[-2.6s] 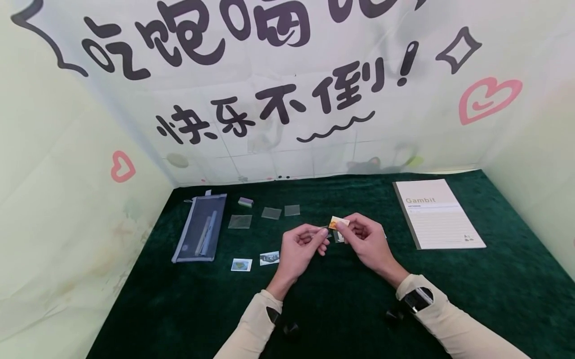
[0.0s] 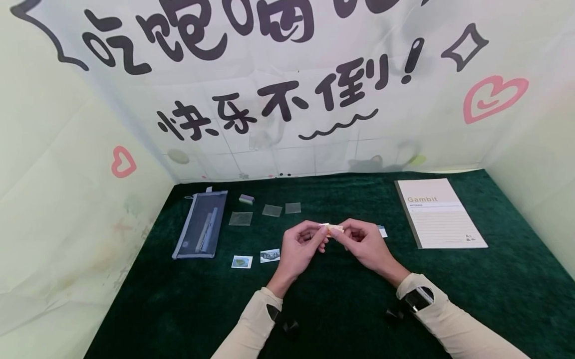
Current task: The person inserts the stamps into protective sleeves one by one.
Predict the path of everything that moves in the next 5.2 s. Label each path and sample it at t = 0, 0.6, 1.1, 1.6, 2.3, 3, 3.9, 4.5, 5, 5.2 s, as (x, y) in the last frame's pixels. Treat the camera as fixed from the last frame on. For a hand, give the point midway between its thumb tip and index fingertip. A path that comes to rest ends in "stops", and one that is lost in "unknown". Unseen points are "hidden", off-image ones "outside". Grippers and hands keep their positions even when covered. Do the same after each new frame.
orange stamp: (332, 228) (330, 232) (330, 231) (329, 233) (328, 233) (329, 233) (330, 229) (323, 240) stops
clear plastic sleeve: (324, 228) (327, 231) (327, 231) (327, 233) (327, 233) (328, 233) (328, 231) (321, 240) stops
left hand: (327, 229) (328, 230) (327, 230) (329, 231) (329, 231) (330, 233) (316, 218) (292, 202) stops
right hand: (337, 233) (338, 233) (338, 234) (337, 235) (337, 236) (339, 230) (338, 226) (326, 235) (320, 236) (306, 243)

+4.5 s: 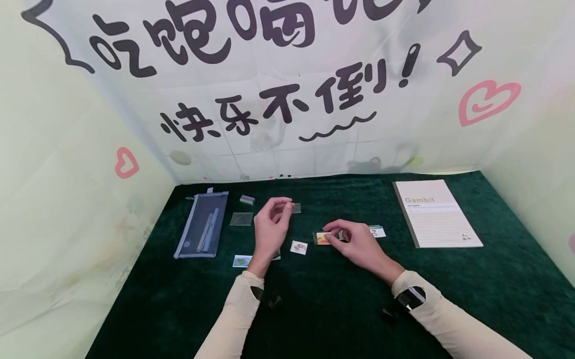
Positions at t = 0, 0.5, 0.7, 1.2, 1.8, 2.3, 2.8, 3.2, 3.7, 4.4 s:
white stamp with reddish picture: (299, 247) (299, 247) (299, 247) (298, 248) (304, 235) (306, 232) (313, 221) (327, 225) (334, 220) (331, 221)
clear plastic sleeve: (296, 208) (296, 208) (296, 208) (296, 208) (297, 207) (290, 205) (300, 215) (313, 224) (316, 228) (317, 230)
left hand: (292, 202) (291, 200) (290, 199) (294, 200) (296, 206) (297, 203) (300, 208) (313, 221) (317, 225) (318, 226)
right hand: (326, 235) (320, 235) (307, 242) (300, 250) (304, 236) (306, 234) (313, 221) (329, 225) (336, 224) (336, 224)

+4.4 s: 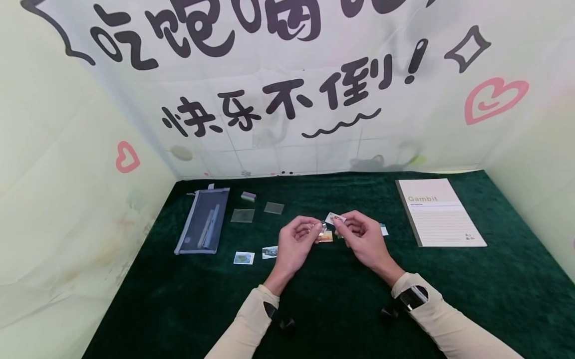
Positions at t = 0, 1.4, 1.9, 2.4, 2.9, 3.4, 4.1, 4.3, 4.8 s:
white stamp with reddish picture: (334, 219) (328, 227) (327, 230) stops
right hand: (338, 222) (333, 231) stops

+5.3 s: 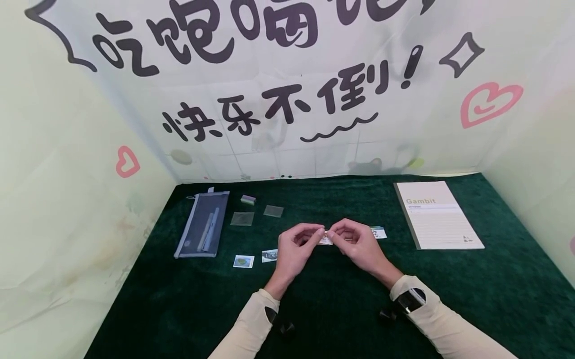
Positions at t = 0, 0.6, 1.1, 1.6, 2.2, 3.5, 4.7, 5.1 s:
white stamp with reddish picture: (325, 237) (316, 237) (297, 238) (295, 238) hidden (296, 238) hidden hidden
clear plastic sleeve: (323, 237) (314, 237) (296, 238) (293, 238) hidden (294, 238) hidden hidden
dark blue-green stamp: (270, 255) (270, 255) (270, 255) (270, 255) (270, 255) (307, 227) (337, 224) (337, 224)
clear plastic sleeve: (273, 211) (273, 211) (273, 211) (273, 211) (273, 211) (279, 213) (315, 228) (316, 226)
left hand: (324, 230) (308, 219) (291, 231) (290, 235) (276, 214) (276, 206) (315, 225) (316, 226)
right hand: (331, 234) (321, 233) (299, 233) (297, 235) (274, 254) (311, 227) (342, 225) (343, 225)

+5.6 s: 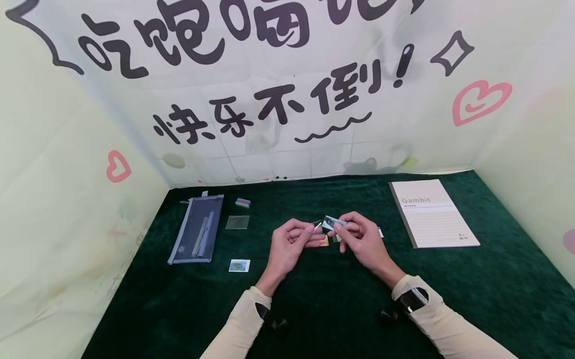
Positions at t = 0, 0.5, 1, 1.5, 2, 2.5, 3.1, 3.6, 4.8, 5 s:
dark blue-green stamp: (332, 223) (332, 224) (329, 227) (327, 229) (327, 230) (326, 230) (324, 229) (322, 229) (318, 233) (318, 234)
right hand: (339, 225) (339, 226) (337, 228) (334, 229) (334, 232) (333, 233) (334, 229) (334, 229) (329, 237) (330, 238)

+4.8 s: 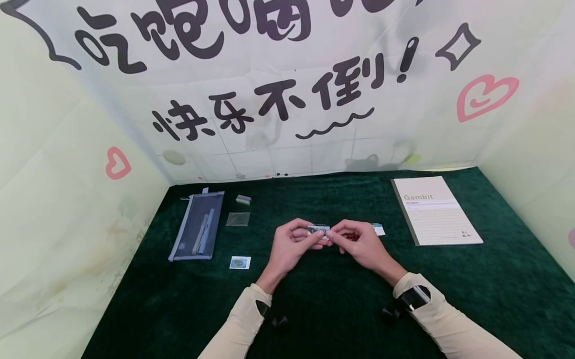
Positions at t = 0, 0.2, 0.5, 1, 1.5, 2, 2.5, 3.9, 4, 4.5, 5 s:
dark blue-green stamp: (319, 231) (319, 232) (318, 232) (318, 232) (318, 232) (320, 231) (324, 235) (265, 246) (264, 245) (268, 242) (271, 240)
clear plastic sleeve: (317, 231) (317, 232) (316, 232) (317, 232) (317, 232) (318, 231) (322, 234) (262, 246) (262, 245) (266, 242) (270, 240)
left hand: (319, 230) (319, 230) (319, 231) (319, 231) (319, 231) (321, 233) (323, 233) (237, 219) stops
right hand: (331, 235) (331, 235) (330, 236) (332, 235) (331, 234) (332, 233) (331, 232) (267, 243) (268, 242) (252, 251) (239, 267)

